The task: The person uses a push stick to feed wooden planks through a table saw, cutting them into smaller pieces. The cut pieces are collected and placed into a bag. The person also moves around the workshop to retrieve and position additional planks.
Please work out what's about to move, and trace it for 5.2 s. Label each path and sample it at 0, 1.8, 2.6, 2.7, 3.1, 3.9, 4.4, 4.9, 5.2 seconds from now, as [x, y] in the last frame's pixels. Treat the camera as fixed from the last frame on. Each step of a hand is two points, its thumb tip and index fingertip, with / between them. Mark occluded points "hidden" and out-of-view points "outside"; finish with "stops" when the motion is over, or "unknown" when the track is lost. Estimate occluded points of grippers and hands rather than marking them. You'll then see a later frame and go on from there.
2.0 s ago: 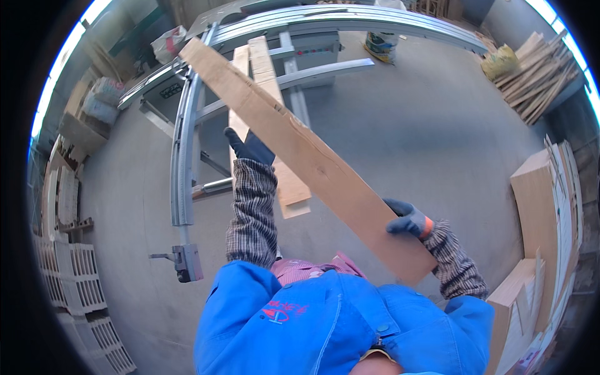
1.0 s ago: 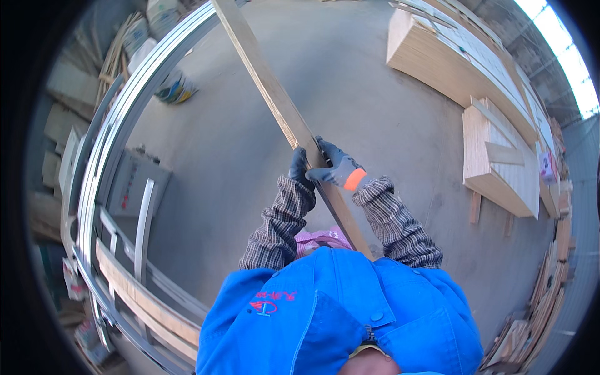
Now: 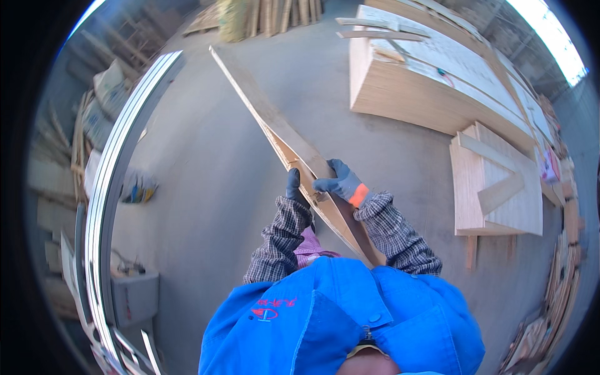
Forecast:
long pale plywood plank: [291, 165] outside [107, 283] [104, 282] [101, 286] [103, 275] [100, 252] stops
brown veneer strip with notched end: [312, 161] outside [98, 284] [98, 282] [94, 283] [65, 243] [82, 235] [83, 240] [84, 241]
left hand: [292, 168]/[316, 165] outside [124, 274]/[128, 278] [116, 269]/[119, 272] [106, 265]/[105, 269] [104, 256]/[100, 261] [86, 247]/[80, 256] [79, 253]/[83, 250] [81, 256]/[82, 252]
right hand: [312, 186]/[324, 166] outside/[116, 372] [102, 278]/[93, 277] [101, 277]/[94, 276] [95, 278]/[91, 279] [68, 240]/[62, 236] [88, 230]/[82, 226] [82, 231]/[83, 229] [83, 231]/[85, 232]

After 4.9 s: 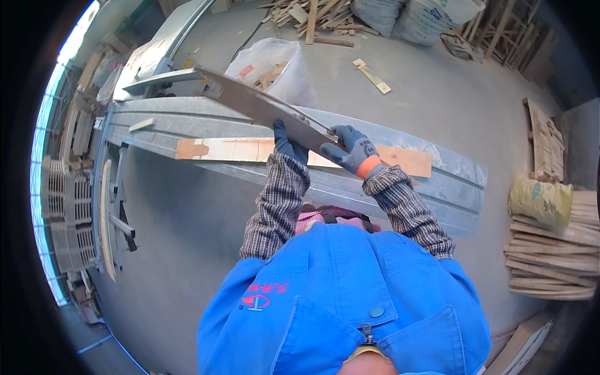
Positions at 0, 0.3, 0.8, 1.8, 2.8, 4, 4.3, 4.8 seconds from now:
brown veneer strip with notched end: [307, 131] [306, 134] [296, 144] [288, 140] [327, 147] [444, 248] [452, 289] [450, 292]
thin curled veneer scrap: hidden hidden hidden hidden hidden [433, 287] [431, 340] [421, 361]
left hand: [276, 121]/[290, 115] [273, 122]/[284, 113] [259, 127]/[275, 119] [251, 119]/[259, 120] [322, 153]/[315, 147] [481, 235]/[479, 233] [490, 275]/[487, 272] [488, 280]/[486, 279]
right hand: [322, 151]/[330, 130] [325, 145]/[325, 139] [308, 149]/[305, 152] [298, 160]/[302, 151] [337, 156]/[340, 150] [454, 314]/[456, 311] [435, 368]/[435, 367] outside

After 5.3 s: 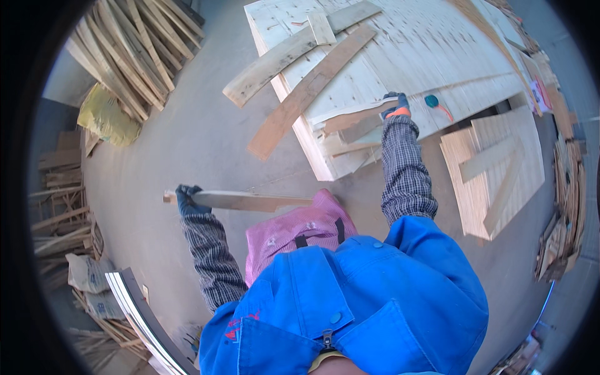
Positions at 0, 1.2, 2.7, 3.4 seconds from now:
brown veneer strip with notched end: [242, 202] [244, 217] [265, 230] [254, 245]
thin curled veneer scrap: [354, 118] [306, 139] hidden hidden
left hand: [180, 186]/[183, 191] [195, 230]/[200, 226] [283, 243]/[283, 246] [262, 245]/[256, 250]
right hand: [403, 93]/[397, 93] [256, 214]/[254, 213] [266, 226]/[261, 225] [254, 249]/[257, 242]

